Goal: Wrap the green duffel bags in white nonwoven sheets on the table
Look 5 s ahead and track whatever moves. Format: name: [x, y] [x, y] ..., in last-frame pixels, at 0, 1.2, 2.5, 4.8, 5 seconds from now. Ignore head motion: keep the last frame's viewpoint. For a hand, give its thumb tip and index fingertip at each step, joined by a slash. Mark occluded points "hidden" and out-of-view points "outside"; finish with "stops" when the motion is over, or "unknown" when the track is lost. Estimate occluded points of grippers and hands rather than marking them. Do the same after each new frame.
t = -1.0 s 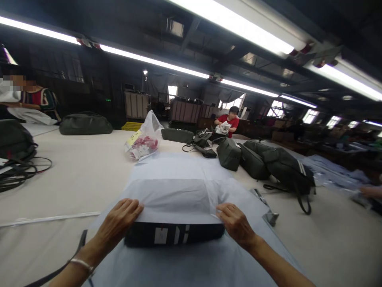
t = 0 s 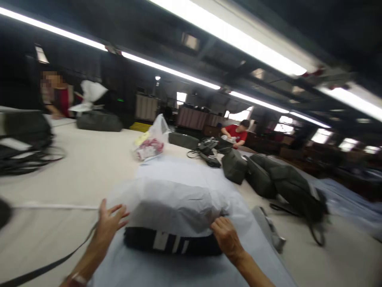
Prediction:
white nonwoven sheet: [173, 206] [187, 262] [170, 273] [170, 221] [162, 213]
right hand: [215, 227]/[213, 234] [241, 285]/[236, 281] outside [216, 185]/[216, 186] [216, 185]/[216, 186]

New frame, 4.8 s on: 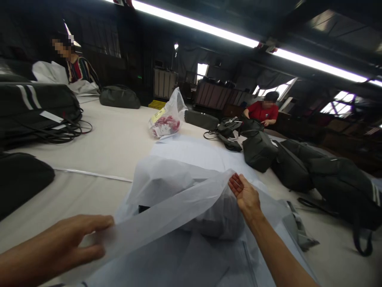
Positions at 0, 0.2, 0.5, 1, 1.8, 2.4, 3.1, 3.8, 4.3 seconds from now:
white nonwoven sheet: [182, 203] [173, 199] [178, 189] [183, 194] [184, 190] [186, 191] [191, 185] [194, 186] [196, 186]
right hand: [239, 175]/[238, 175] [239, 175]/[239, 176] [242, 175]/[242, 175] [239, 174]/[238, 175] [288, 221]/[302, 216] [282, 206]/[280, 213] [249, 181]/[246, 175] [252, 169]/[250, 165] [230, 185]/[224, 176]

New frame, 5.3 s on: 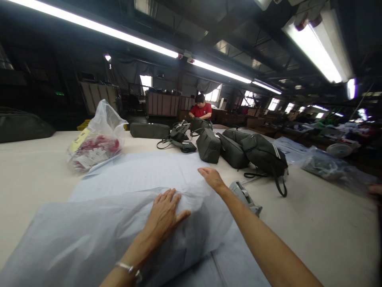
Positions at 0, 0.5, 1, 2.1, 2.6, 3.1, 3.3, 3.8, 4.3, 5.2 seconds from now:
white nonwoven sheet: [131, 235] [143, 229] [147, 234] [132, 240] [136, 232] [137, 230] [140, 228] [141, 241] [116, 257] [88, 270]
left hand: [186, 210]/[181, 196] [180, 209]/[177, 193] [177, 209]/[175, 193] [188, 212]/[180, 195] [191, 215]/[181, 197] [190, 219]/[181, 197] [190, 219]/[181, 198] [185, 204]/[181, 196] [57, 226]/[59, 214] outside/[20, 270]
right hand: [199, 172]/[197, 176] [261, 201]/[260, 207] [260, 199]/[260, 203] [193, 182]/[195, 184] [180, 193]/[179, 190] [176, 191]/[168, 193] [176, 191]/[165, 191] [158, 181]/[153, 180] [109, 206]/[118, 194] [46, 269]/[52, 257]

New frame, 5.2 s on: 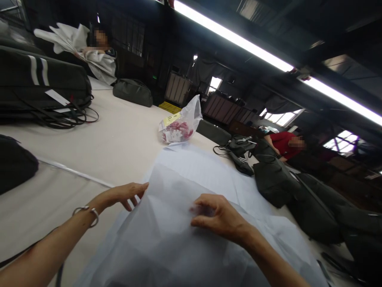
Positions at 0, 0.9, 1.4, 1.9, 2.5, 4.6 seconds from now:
white nonwoven sheet: [188, 235] [180, 236] [194, 242] [192, 237] [200, 242] [235, 254]
right hand: [191, 223]/[191, 215] [178, 188]/[177, 189] [178, 186]/[177, 187] [181, 183]/[180, 185] [221, 167]/[212, 162] outside

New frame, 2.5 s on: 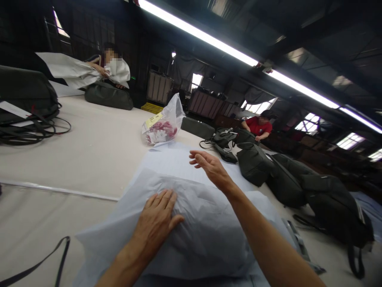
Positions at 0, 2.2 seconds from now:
white nonwoven sheet: [185, 227] [216, 230]
left hand: [179, 213]/[176, 195] [184, 203]/[172, 191]
right hand: [195, 158]/[188, 155] [303, 236]/[304, 244]

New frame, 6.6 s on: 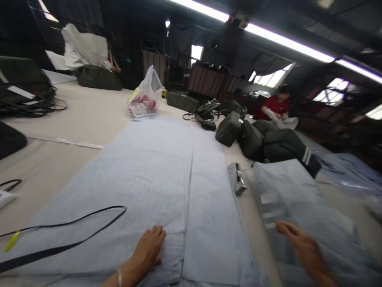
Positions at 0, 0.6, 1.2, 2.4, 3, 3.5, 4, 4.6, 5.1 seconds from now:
white nonwoven sheet: [134, 195] [130, 188] [122, 188] [128, 176] [144, 164] [147, 162] [147, 163] [145, 161] [146, 159]
left hand: [159, 256]/[167, 237] [156, 237]/[155, 239] [145, 260]/[143, 260] [147, 247]/[149, 247] [169, 195]/[168, 187] [167, 188]/[167, 189] [169, 182]/[169, 170] [167, 166]/[165, 167] [168, 161]/[164, 166]

